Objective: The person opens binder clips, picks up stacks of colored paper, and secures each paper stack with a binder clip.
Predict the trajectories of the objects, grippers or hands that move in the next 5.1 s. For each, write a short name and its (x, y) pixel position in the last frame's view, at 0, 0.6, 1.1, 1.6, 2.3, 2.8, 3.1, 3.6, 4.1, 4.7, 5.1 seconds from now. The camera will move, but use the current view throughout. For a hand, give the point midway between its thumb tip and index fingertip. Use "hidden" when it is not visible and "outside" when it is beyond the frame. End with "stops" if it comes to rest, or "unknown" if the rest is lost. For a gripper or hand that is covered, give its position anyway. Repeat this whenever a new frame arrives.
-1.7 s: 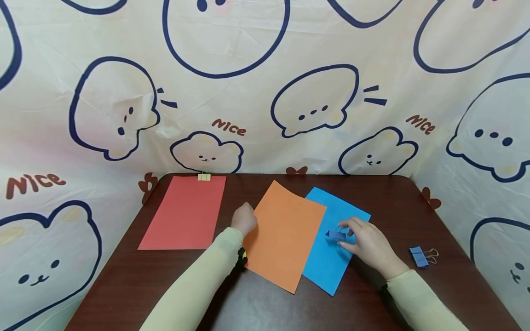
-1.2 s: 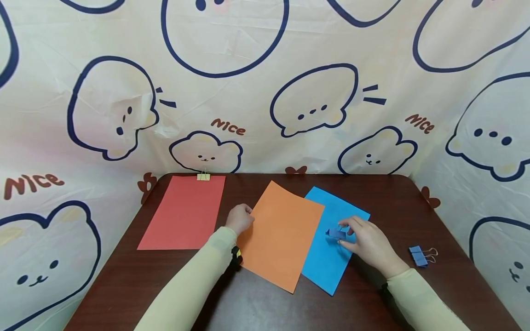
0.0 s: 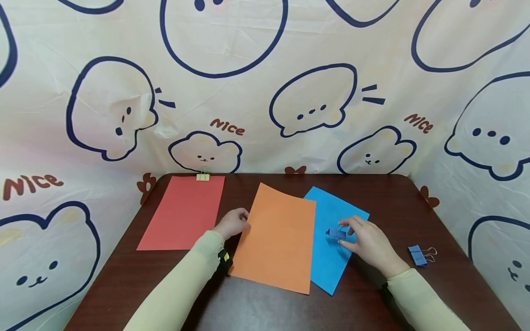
blue binder clip: (335, 233) (335, 233) (334, 233) (333, 230) (321, 221) (318, 221) (315, 218) (304, 206) (294, 196) (288, 189) (286, 189)

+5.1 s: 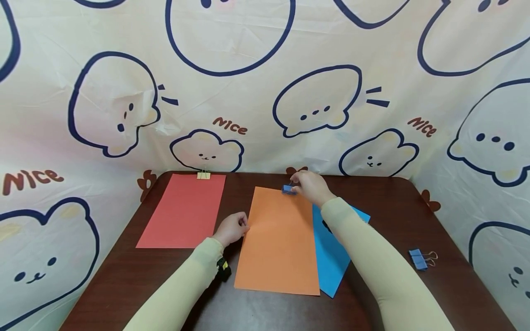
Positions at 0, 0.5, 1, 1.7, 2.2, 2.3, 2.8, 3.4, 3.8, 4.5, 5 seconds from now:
blue binder clip: (288, 189) (288, 193) (286, 197) (286, 197) (287, 197) (287, 197) (286, 199) stops
right hand: (286, 186) (285, 188) (284, 191) (283, 192) (283, 189) (282, 189) (286, 192) (300, 215) (307, 226) (313, 241) (315, 243)

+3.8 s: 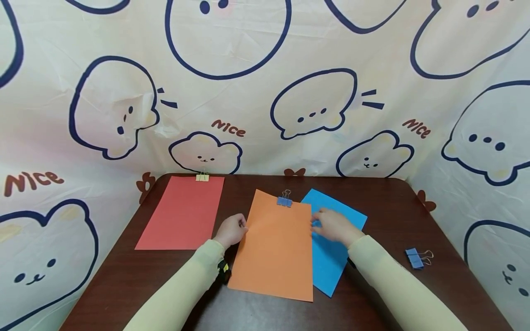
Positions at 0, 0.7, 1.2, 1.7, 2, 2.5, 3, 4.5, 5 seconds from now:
orange paper stack: (277, 243) (276, 244) (277, 245) (276, 245) (277, 244) (275, 243) (268, 236) (251, 216) (249, 213)
blue binder clip: (284, 201) (283, 202) (282, 202) (282, 203) (282, 203) (281, 201) (274, 197) (257, 182) (254, 181)
left hand: (241, 228) (239, 229) (239, 227) (260, 239) (276, 262) (272, 267) (264, 259) (247, 234) (244, 231)
right hand: (305, 226) (311, 241) stops

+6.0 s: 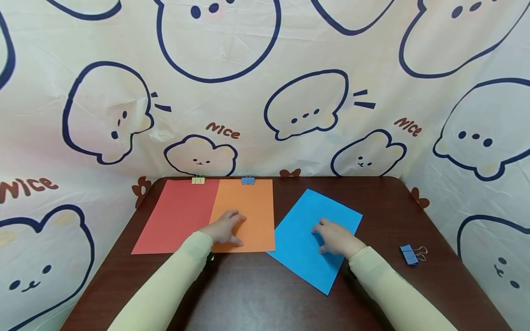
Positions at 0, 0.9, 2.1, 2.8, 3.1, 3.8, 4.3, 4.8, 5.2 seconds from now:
left hand: (239, 231) (258, 247) (273, 266) stops
right hand: (310, 242) (310, 242) (311, 244) (310, 244) (321, 234) (356, 218) (381, 230) (393, 245) (403, 245)

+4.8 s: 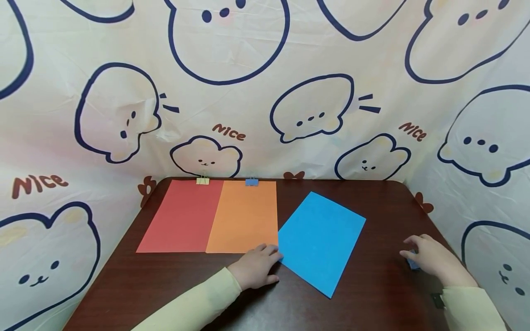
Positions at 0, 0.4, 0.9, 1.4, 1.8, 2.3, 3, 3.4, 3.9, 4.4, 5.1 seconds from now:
blue binder clip: (413, 263) (413, 263) (413, 263) (413, 261) (413, 260) (415, 259) (398, 247) (380, 246) (367, 246) (363, 246) (362, 246)
right hand: (397, 249) (407, 249) (421, 258) unknown

